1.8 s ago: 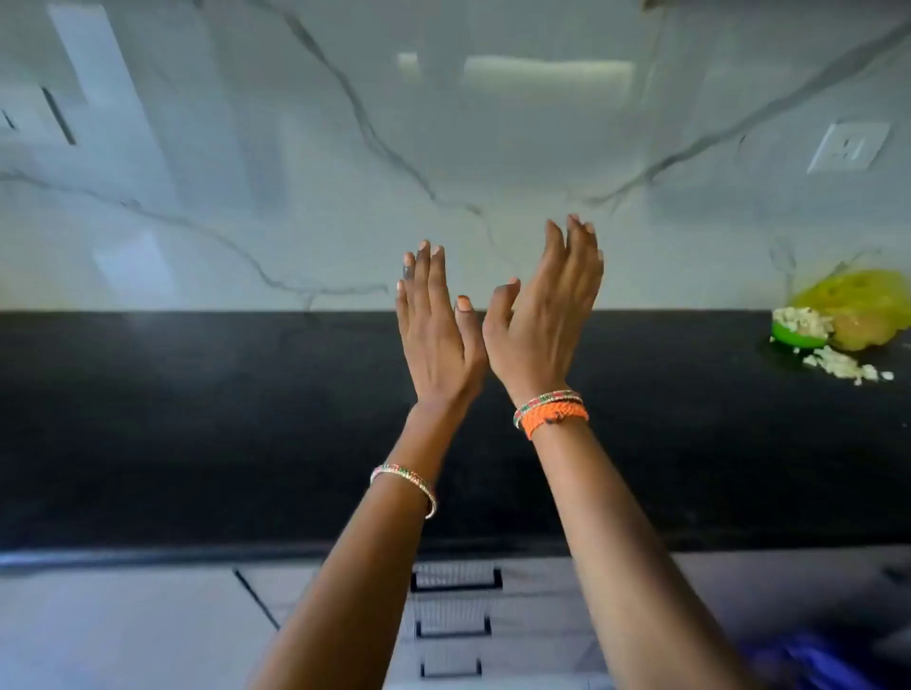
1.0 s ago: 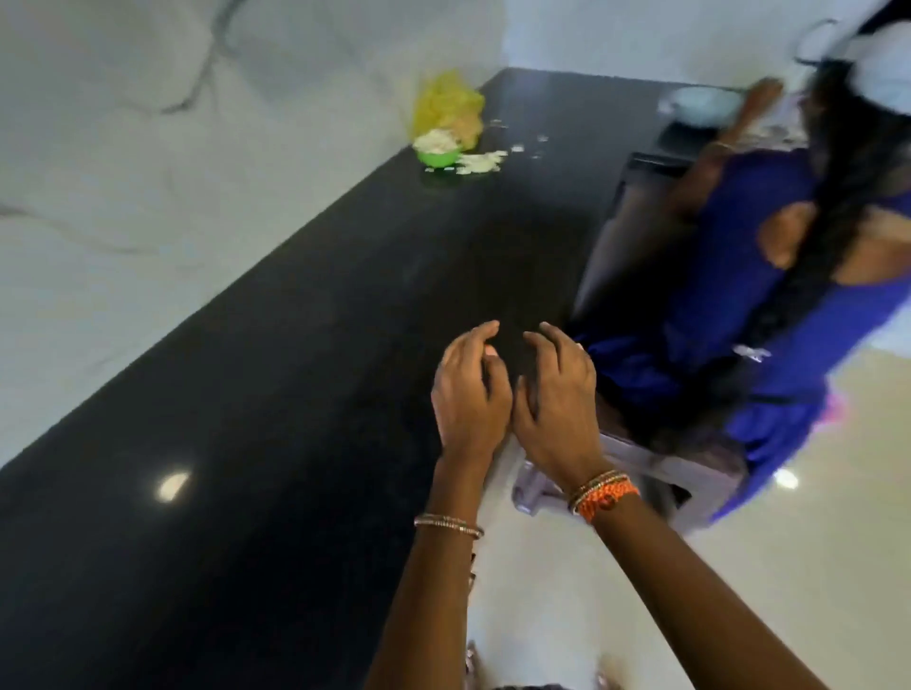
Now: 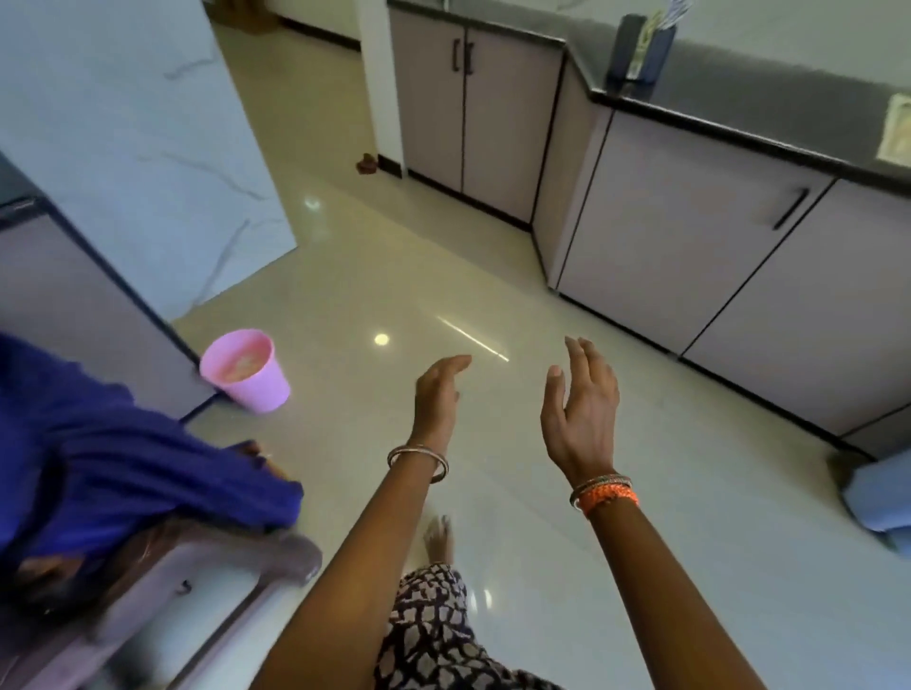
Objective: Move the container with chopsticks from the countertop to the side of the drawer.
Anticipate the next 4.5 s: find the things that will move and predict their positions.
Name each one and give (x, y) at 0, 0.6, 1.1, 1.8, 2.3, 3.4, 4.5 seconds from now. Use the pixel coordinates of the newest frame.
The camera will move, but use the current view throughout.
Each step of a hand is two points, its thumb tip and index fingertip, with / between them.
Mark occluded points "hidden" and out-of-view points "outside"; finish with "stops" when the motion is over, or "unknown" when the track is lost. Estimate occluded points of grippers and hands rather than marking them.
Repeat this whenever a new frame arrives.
dark ribbed plastic container: (641, 51) (641, 51) (641, 51) (641, 51) (643, 58) (545, 139) (277, 684)
bundle of blue-patterned wooden chopsticks: (662, 21) (662, 21) (662, 21) (662, 21) (664, 15) (540, 86) outside
left hand: (459, 366)/(477, 359) (517, 173)/(531, 176) (592, 91)/(602, 93) (605, 24)/(610, 30) (621, 26)/(637, 26) (535, 125)/(549, 106) outside
right hand: (557, 367)/(566, 340) (605, 169)/(614, 169) (663, 79)/(665, 84) (690, 18)/(679, 22) (676, 29)/(662, 26) (536, 92)/(532, 100) (193, 594)/(208, 634)

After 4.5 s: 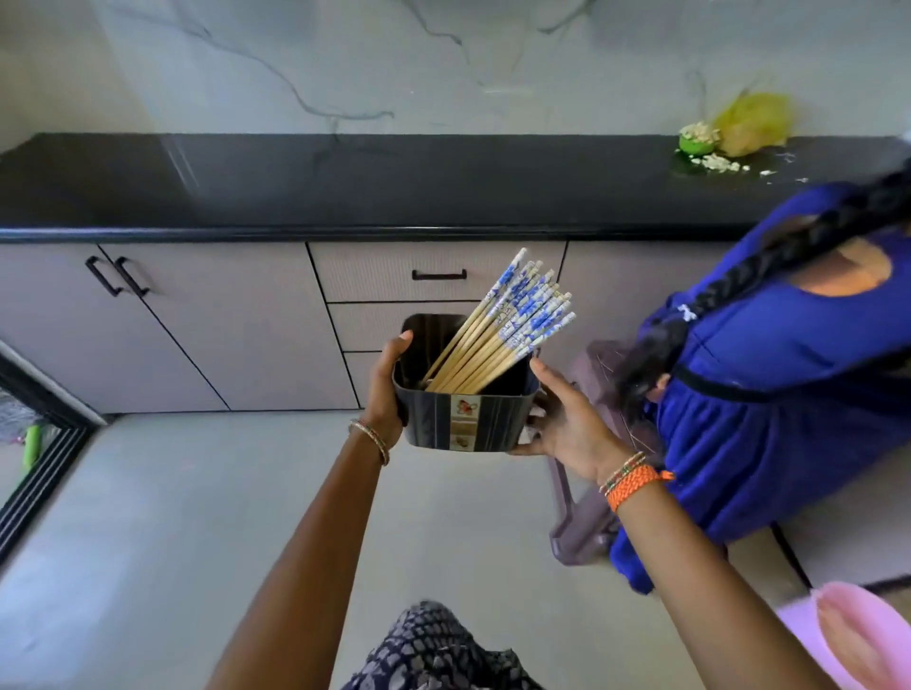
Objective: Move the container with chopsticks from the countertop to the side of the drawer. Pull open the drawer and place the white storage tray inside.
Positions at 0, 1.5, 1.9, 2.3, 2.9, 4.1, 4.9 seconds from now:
dark ribbed plastic container: (465, 391) (448, 178) stops
kitchen drawer with black handle: (438, 272) (438, 272) (442, 278) (444, 288) (445, 300) (438, 365) (448, 383)
bundle of blue-patterned wooden chopsticks: (498, 329) (460, 137) stops
left hand: (414, 343)/(442, 349) (405, 189)/(414, 191) (413, 263)/(420, 251) (414, 266)/(422, 253) (418, 265)/(418, 245) (408, 410)/(413, 403) (382, 310)/(392, 305)
right hand: (530, 368)/(509, 371) (467, 185)/(463, 189) (438, 272)/(439, 276) (438, 274)/(436, 281) (439, 289)/(437, 296) (443, 401)/(452, 400) (439, 289)/(435, 290)

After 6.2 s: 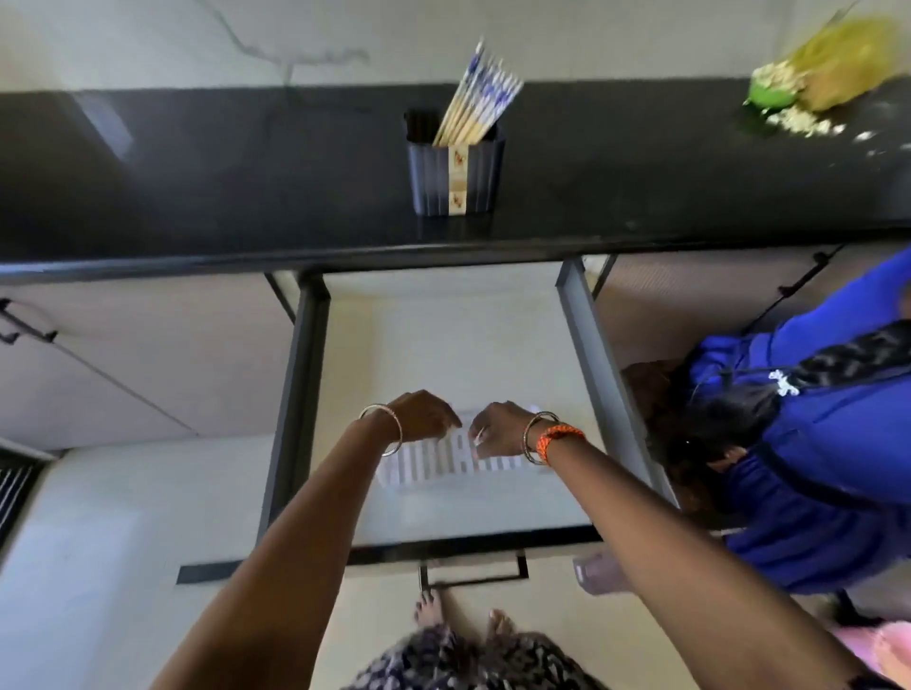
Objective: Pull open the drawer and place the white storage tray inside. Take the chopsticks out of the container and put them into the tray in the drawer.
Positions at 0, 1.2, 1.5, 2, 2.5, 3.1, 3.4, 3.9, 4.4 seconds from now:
pair of blue-patterned wooden chopsticks: hidden hidden hidden (487, 70) (491, 78) (541, 14) (529, 106) (460, 363) (456, 455)
left hand: (434, 428)/(458, 419) (441, 144)/(444, 142) (441, 148)/(445, 147) (450, 133)/(444, 154) (450, 134)/(445, 157) (506, 87)/(484, 46) (480, 139)/(473, 136) (445, 365)/(436, 352) (386, 456)/(389, 474)
right hand: (478, 452)/(470, 440) (516, 88)/(515, 80) (512, 80)/(520, 73) (505, 74)/(514, 56) (511, 72)/(514, 73) outside (626, 90)/(611, 77) (471, 362)/(467, 351) (480, 449)/(459, 446)

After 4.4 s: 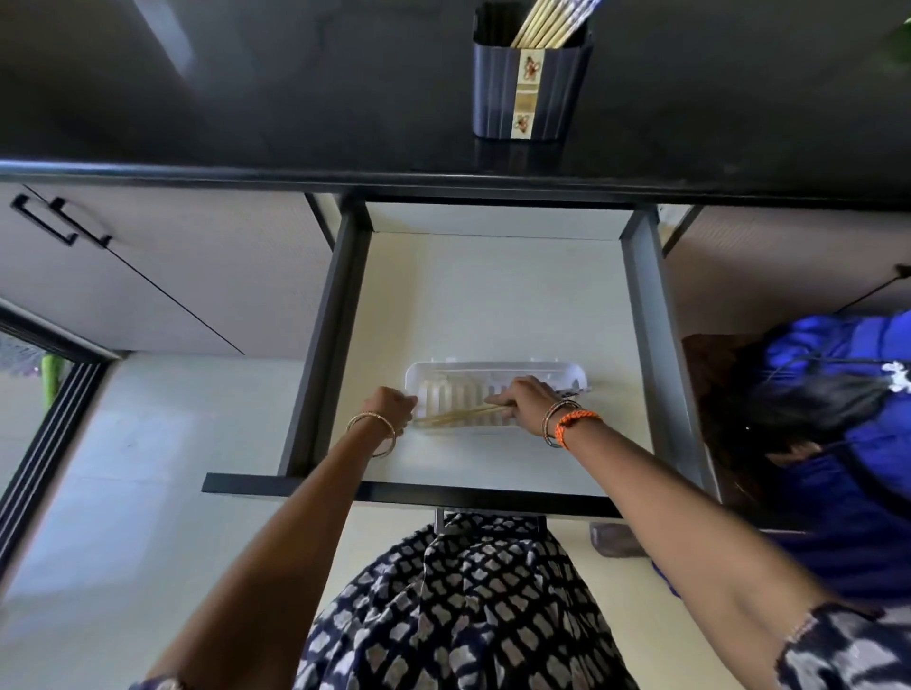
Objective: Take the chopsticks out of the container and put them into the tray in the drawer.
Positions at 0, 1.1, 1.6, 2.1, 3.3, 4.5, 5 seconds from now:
pair of blue-patterned wooden chopsticks: hidden hidden hidden hidden outside (495, 394) (488, 405)
left hand: (414, 400)/(415, 419) (402, 407)/(406, 419) (444, 218)/(453, 227) (519, 22)/(518, 12) (534, 46)/(528, 24) (404, 411)/(394, 386) (409, 411)/(397, 396)
right hand: (513, 407)/(490, 400) (525, 404)/(502, 406) (572, 146)/(547, 155) outside/(610, 17) outside (498, 394)/(479, 378) (492, 404)/(482, 399)

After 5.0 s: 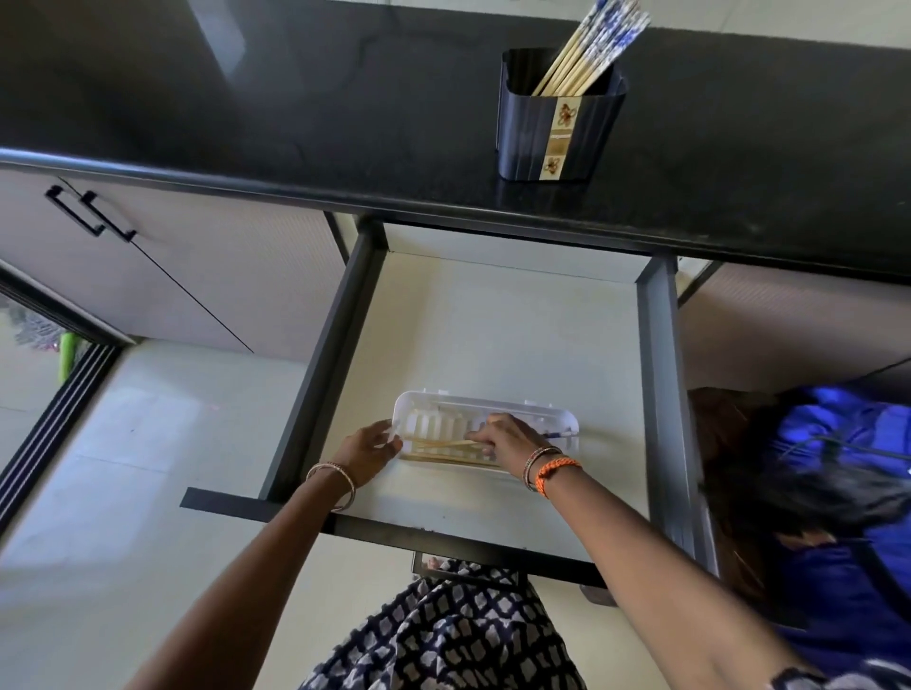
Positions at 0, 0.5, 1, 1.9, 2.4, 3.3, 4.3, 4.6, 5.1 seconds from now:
pair of blue-patterned wooden chopsticks: (481, 442) (473, 442) (473, 463) hidden hidden hidden hidden hidden hidden
pair of blue-patterned wooden chopsticks: hidden hidden hidden hidden (613, 62) (549, 333) (487, 432) (477, 444) (479, 460)
left hand: (400, 441)/(390, 423) (399, 443)/(389, 425) (403, 447)/(395, 428) (511, 142)/(512, 96) (538, 92)/(538, 92) (465, 305)/(486, 330) (406, 391)/(397, 395) (409, 428)/(406, 403) (416, 426)/(410, 394)
right hand: (486, 442)/(476, 435) (486, 434)/(473, 435) (488, 455)/(478, 458) (639, 94)/(634, 98) (630, 39)/(634, 55) (604, 342)/(610, 345) (505, 441)/(476, 433) (490, 441)/(464, 426) (508, 448)/(482, 445)

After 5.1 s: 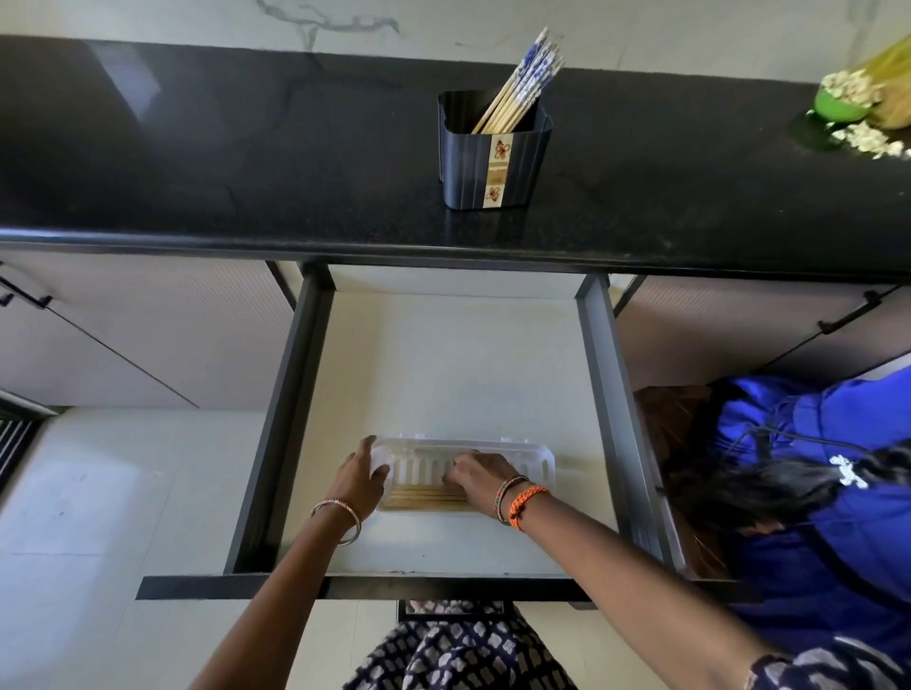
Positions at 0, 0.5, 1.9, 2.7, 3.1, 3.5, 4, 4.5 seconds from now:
pair of blue-patterned wooden chopsticks: hidden hidden (613, 36) (465, 422) (434, 454) (445, 463) (451, 484) (458, 487)
left hand: (385, 467)/(374, 435) (426, 199)/(427, 164) (475, 145)/(483, 106) (417, 427)/(417, 441) (362, 471)/(363, 472) (367, 472)/(372, 473) (369, 470)/(377, 474) (362, 396)/(381, 383)
right hand: (478, 475)/(452, 476) (567, 161)/(548, 162) outside/(675, 9) (499, 427)/(451, 406) (449, 472)/(436, 466) (489, 460)/(450, 444) (482, 475)/(456, 458) (465, 381)/(441, 379)

